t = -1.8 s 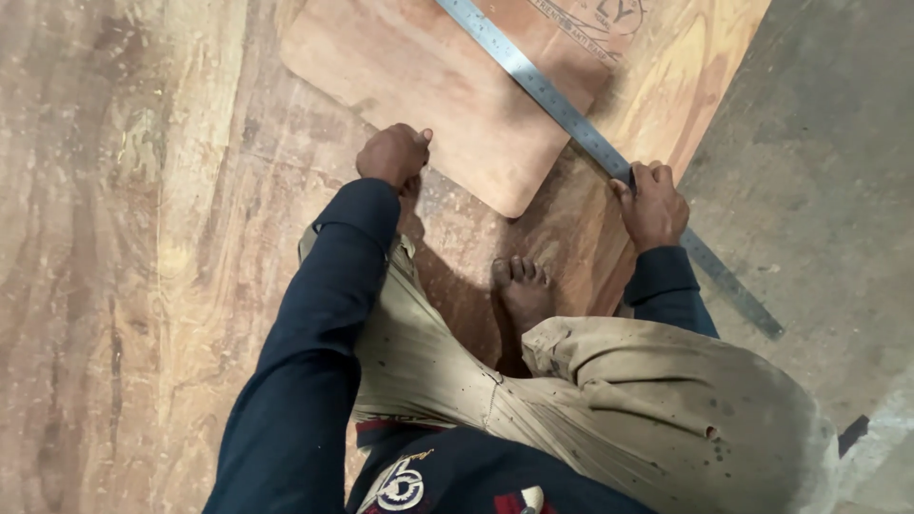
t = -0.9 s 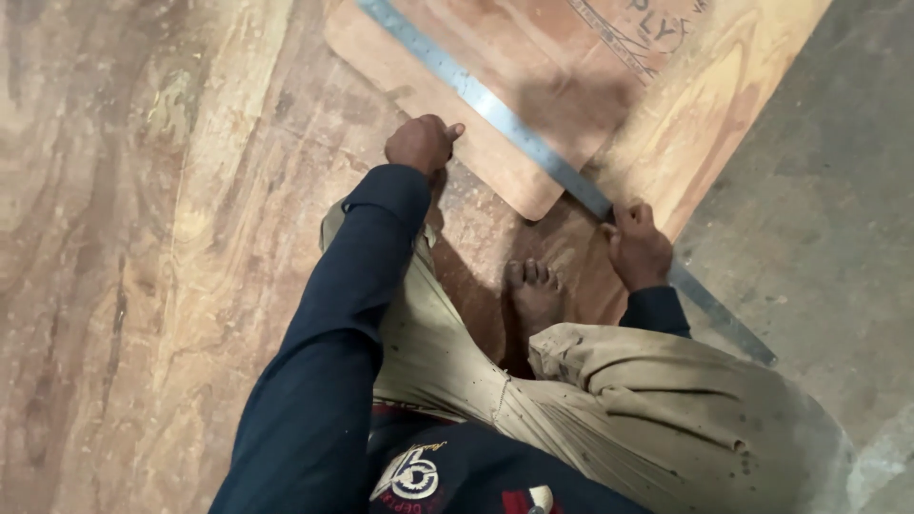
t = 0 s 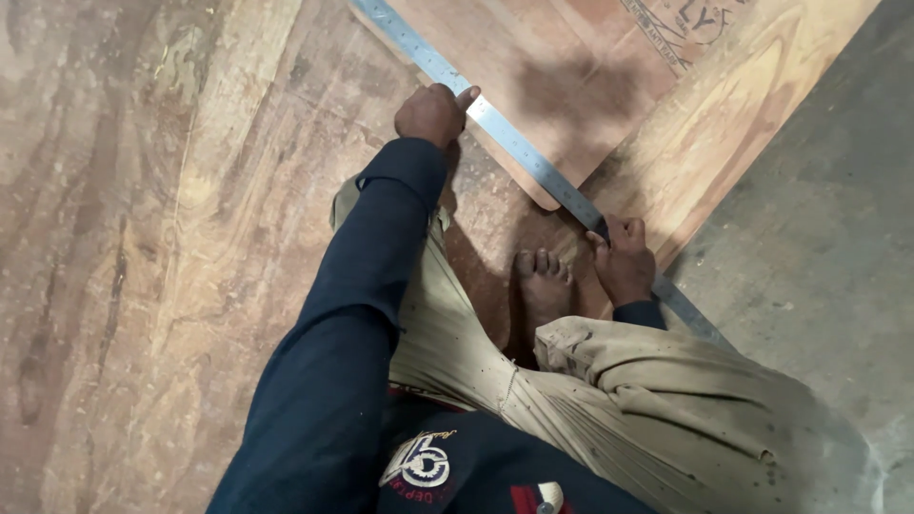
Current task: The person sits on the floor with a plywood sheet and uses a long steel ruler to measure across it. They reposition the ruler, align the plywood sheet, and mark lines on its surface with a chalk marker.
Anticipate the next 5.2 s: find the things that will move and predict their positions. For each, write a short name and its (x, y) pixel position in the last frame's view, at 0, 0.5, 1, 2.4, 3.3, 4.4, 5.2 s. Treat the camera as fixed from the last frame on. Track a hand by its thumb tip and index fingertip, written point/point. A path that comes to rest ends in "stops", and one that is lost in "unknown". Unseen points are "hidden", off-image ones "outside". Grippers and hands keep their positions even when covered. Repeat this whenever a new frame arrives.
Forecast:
left hand: (475, 88)/(445, 108) (477, 90)/(441, 109) (479, 90)/(441, 112) (481, 90)/(445, 116) (481, 91)/(444, 124) (486, 98)/(454, 129) (511, 148)/(483, 164)
right hand: (590, 235)/(604, 218) (587, 236)/(600, 221) (587, 236)/(601, 224) (588, 237)/(601, 222) (588, 239)/(601, 224) (619, 235)/(618, 228) (593, 245)/(624, 238)

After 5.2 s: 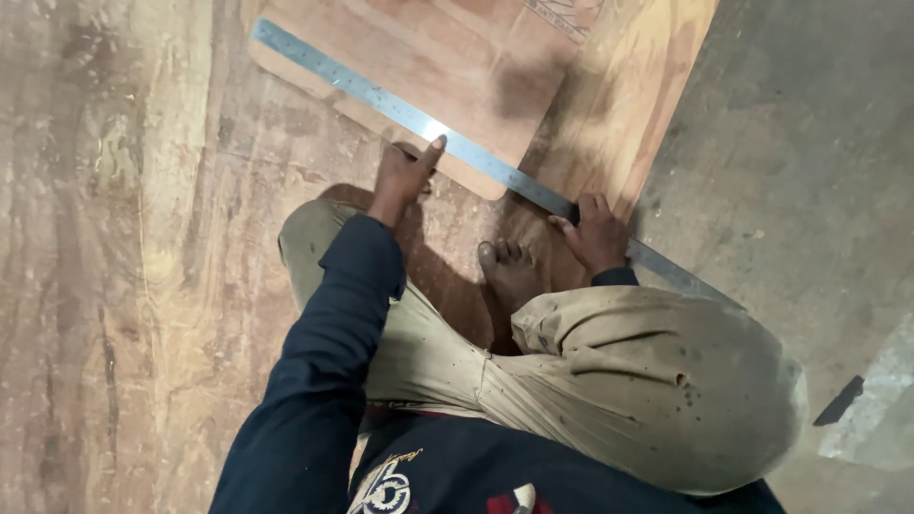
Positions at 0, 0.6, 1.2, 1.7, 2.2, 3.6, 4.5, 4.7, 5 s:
long steel ruler: (494, 167) (596, 122) (598, 139) (613, 142) (617, 158) (632, 121) (738, 133) stops
small printed plywood panel: (436, 50) (427, 44) (456, 58) (456, 65) (451, 74) (442, 73) (452, 78) (452, 76) (505, 49)
left hand: (444, 149)/(424, 171) (510, 192)/(492, 124) (468, 219)/(465, 175) (455, 196)/(458, 169) (451, 195)/(450, 177) (463, 156)/(439, 156) (417, 120)/(362, 121) (416, 125)/(360, 123) (435, 118)/(393, 115)
right hand: (549, 220)/(578, 206) (614, 175)/(638, 163) (614, 209)/(640, 202) (628, 209)/(652, 202) (626, 209)/(654, 195) (649, 215)/(672, 210) (610, 210)/(627, 217) stops

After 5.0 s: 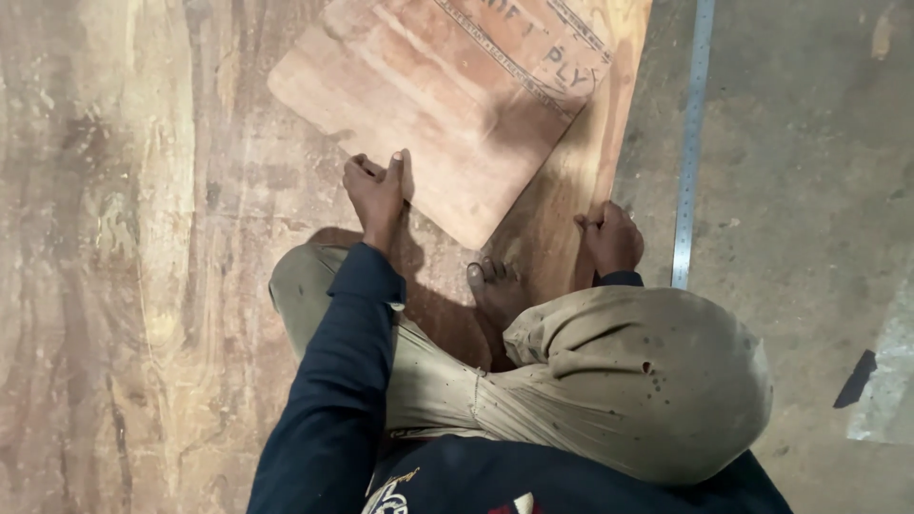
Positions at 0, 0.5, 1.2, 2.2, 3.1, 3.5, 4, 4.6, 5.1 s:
small printed plywood panel: (446, 86) (447, 80) (439, 67) (465, 15) (378, 7) outside outside outside outside
left hand: (401, 155)/(363, 158) (410, 172)/(389, 176) (388, 160)/(368, 155) (373, 134)/(356, 130) (389, 134)/(321, 103) (456, 84)/(408, 18) (432, 58)/outside outside outside
right hand: (588, 219)/(600, 222) (566, 143)/(601, 109) (578, 112)/(605, 67) (593, 71)/(622, 45) (507, 53)/(536, 21) (623, 80)/(640, 77) (774, 8)/(779, 28) outside/(764, 23) (760, 11)/(781, 18)

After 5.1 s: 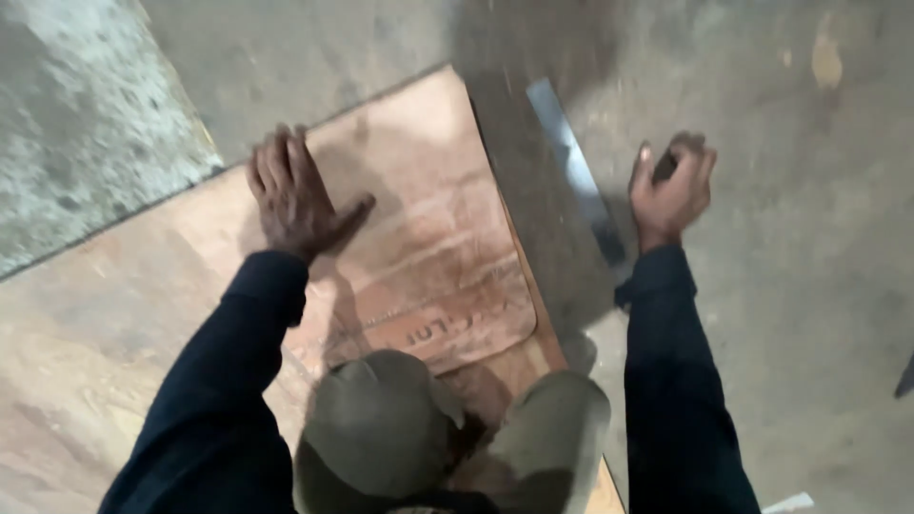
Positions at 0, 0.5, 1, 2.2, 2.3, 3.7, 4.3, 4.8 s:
small printed plywood panel: (407, 236) (391, 259) (396, 258) (402, 248) (406, 248) (401, 233) (403, 243) (400, 246)
left hand: (373, 204)/(301, 135) (362, 191)/(282, 132) (362, 191)/(284, 133) (365, 183)/(300, 128) (367, 184)/(303, 128) (363, 180)/(304, 125) (361, 183)/(302, 133) (357, 182)/(294, 130)
right hand: (648, 151)/(676, 150) (498, 360)/(548, 295) (497, 363)/(537, 298) (500, 357)/(536, 295) (500, 357)/(536, 292) (508, 346)/(544, 293) (504, 349)/(544, 292) (496, 355)/(537, 295)

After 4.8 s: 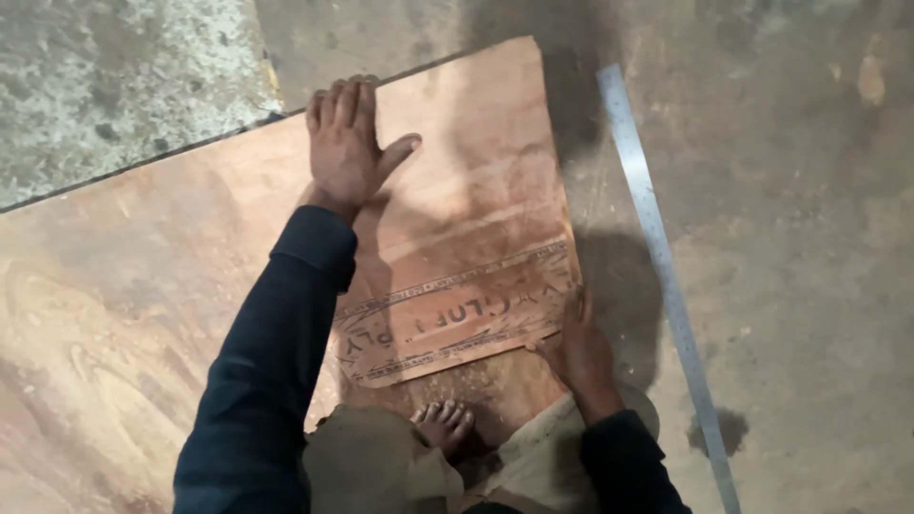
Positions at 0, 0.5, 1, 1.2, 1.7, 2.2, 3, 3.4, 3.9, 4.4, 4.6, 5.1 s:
small printed plywood panel: (450, 217) (446, 223) (456, 221) (455, 223) (453, 223) (448, 230) (414, 254) (379, 234) (401, 239) (418, 235) (419, 240) (432, 232)
left hand: (422, 140)/(368, 76) (414, 142)/(364, 81) (427, 140)/(380, 80) (424, 141)/(378, 80) (424, 141)/(374, 80) (419, 144)/(364, 78) (330, 281)/(258, 253) (281, 289)/(195, 292) (316, 299)/(253, 273) (348, 304)/(282, 277) (347, 306)/(283, 277) (360, 307)/(297, 280)
right hand: (530, 348)/(577, 288) (525, 347)/(574, 287) (532, 353)/(582, 285) (534, 352)/(585, 286) (533, 355)/(584, 280) (530, 356)/(577, 287) (525, 368)/(554, 323) (530, 340)/(555, 314) (537, 317)/(556, 304) (555, 302)/(573, 297) (556, 301)/(583, 282) (573, 291)/(588, 270)

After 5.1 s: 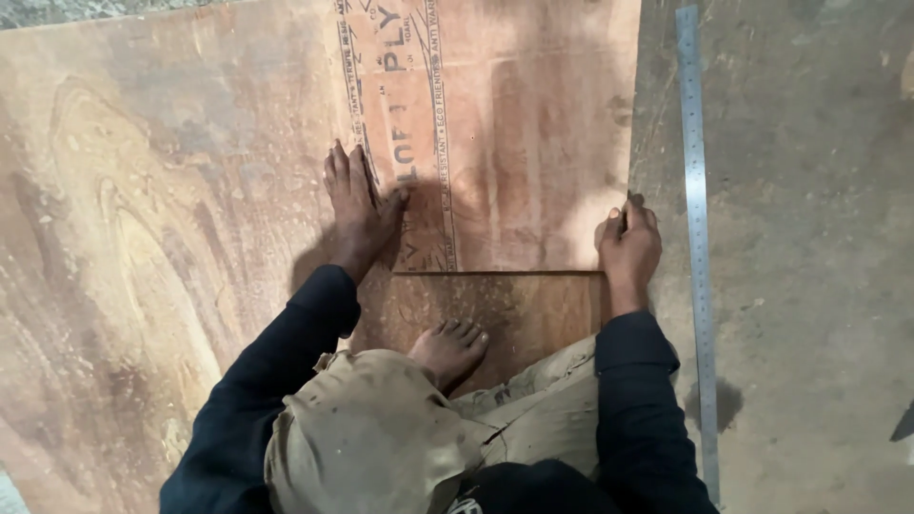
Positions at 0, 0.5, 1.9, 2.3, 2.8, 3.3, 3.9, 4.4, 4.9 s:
small printed plywood panel: (493, 126) (490, 129) (490, 131) (373, 132) (467, 132) (494, 132) (491, 135) (499, 126) (524, 99)
left hand: (404, 192)/(352, 147) (404, 191)/(349, 147) (405, 183)/(351, 140) (306, 182)/(232, 162) (390, 190)/(326, 148) (412, 192)/(354, 144) (406, 191)/(343, 141) (475, 119)/(442, 47) (549, 22)/outside
right hand: (613, 212)/(630, 195) (613, 211)/(628, 195) (615, 208)/(628, 195) (511, 241)/(516, 212) (595, 199)/(612, 195) (615, 196)/(632, 196) (616, 198)/(627, 187) (615, 196)/(631, 184) (625, 188)/(635, 178)

